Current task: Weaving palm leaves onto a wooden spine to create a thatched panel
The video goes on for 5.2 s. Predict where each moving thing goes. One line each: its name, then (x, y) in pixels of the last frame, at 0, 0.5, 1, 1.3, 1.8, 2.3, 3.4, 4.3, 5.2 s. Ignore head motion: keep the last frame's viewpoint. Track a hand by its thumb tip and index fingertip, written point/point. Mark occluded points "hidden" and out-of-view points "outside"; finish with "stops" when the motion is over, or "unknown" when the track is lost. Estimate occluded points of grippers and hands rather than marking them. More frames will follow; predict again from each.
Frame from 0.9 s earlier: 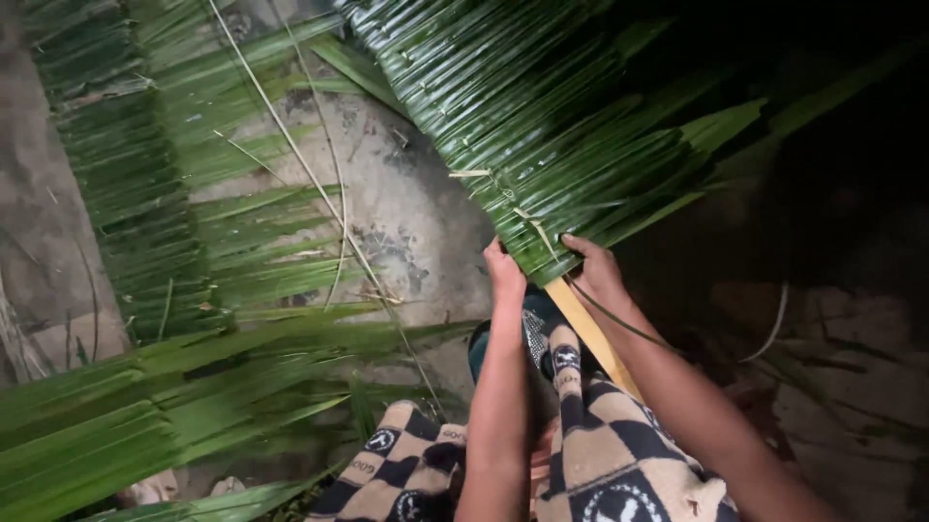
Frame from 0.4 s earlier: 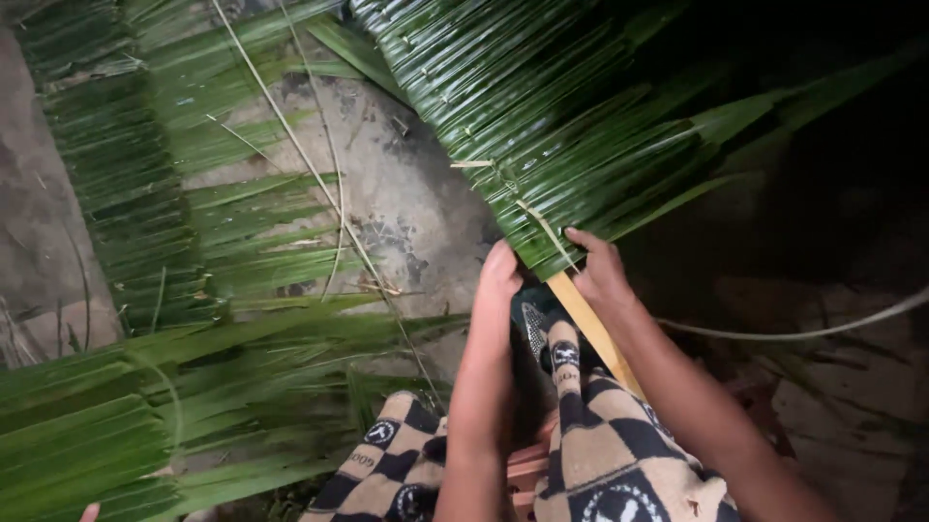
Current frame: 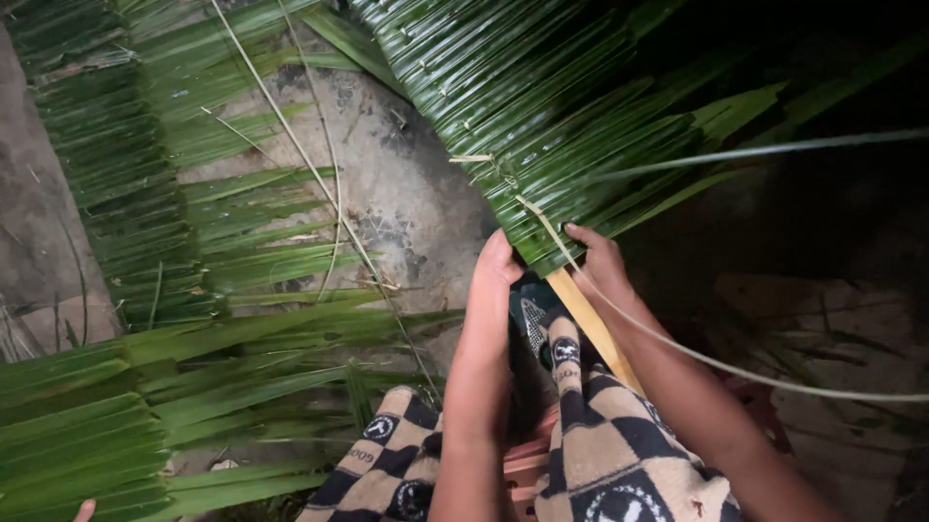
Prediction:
long thin pale binding strip: (668, 342) (686, 337) (693, 359) (694, 355) (695, 359) (690, 353) (684, 346) (687, 352) (691, 352)
left hand: (520, 222)/(523, 218) (527, 216)/(530, 211) (521, 219)/(525, 212) (526, 218)/(530, 210) (524, 213)/(528, 205) (518, 220)/(522, 209) (525, 227)/(520, 214) (507, 212)/(506, 204) (494, 232)/(487, 222)

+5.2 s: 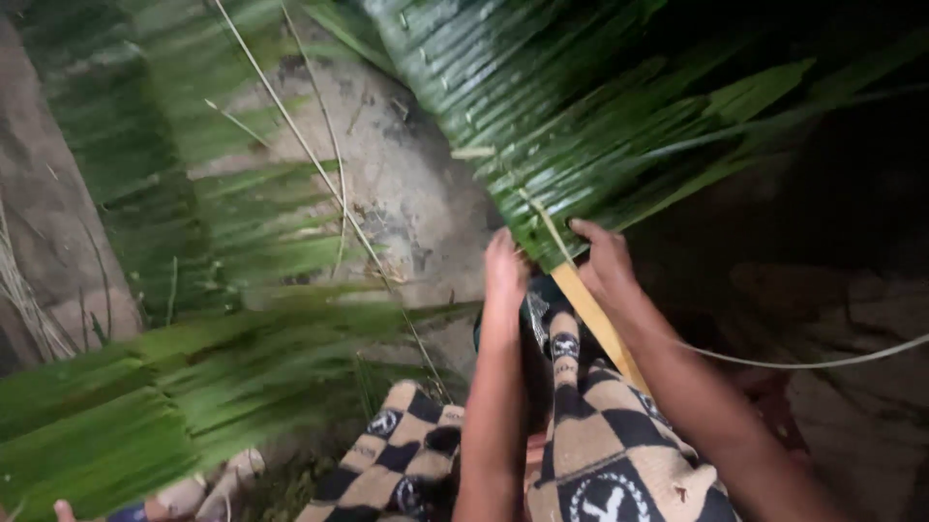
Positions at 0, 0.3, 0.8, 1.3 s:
long thin pale binding strip: (703, 352) (698, 357) (720, 358) (775, 373)
left hand: (499, 231)/(492, 220) (540, 237)/(530, 225) (560, 278)/(549, 293) (517, 442)/(515, 444)
right hand: (572, 223)/(578, 220) (572, 227)/(579, 223) (572, 229)/(579, 227) (580, 240)/(574, 229)

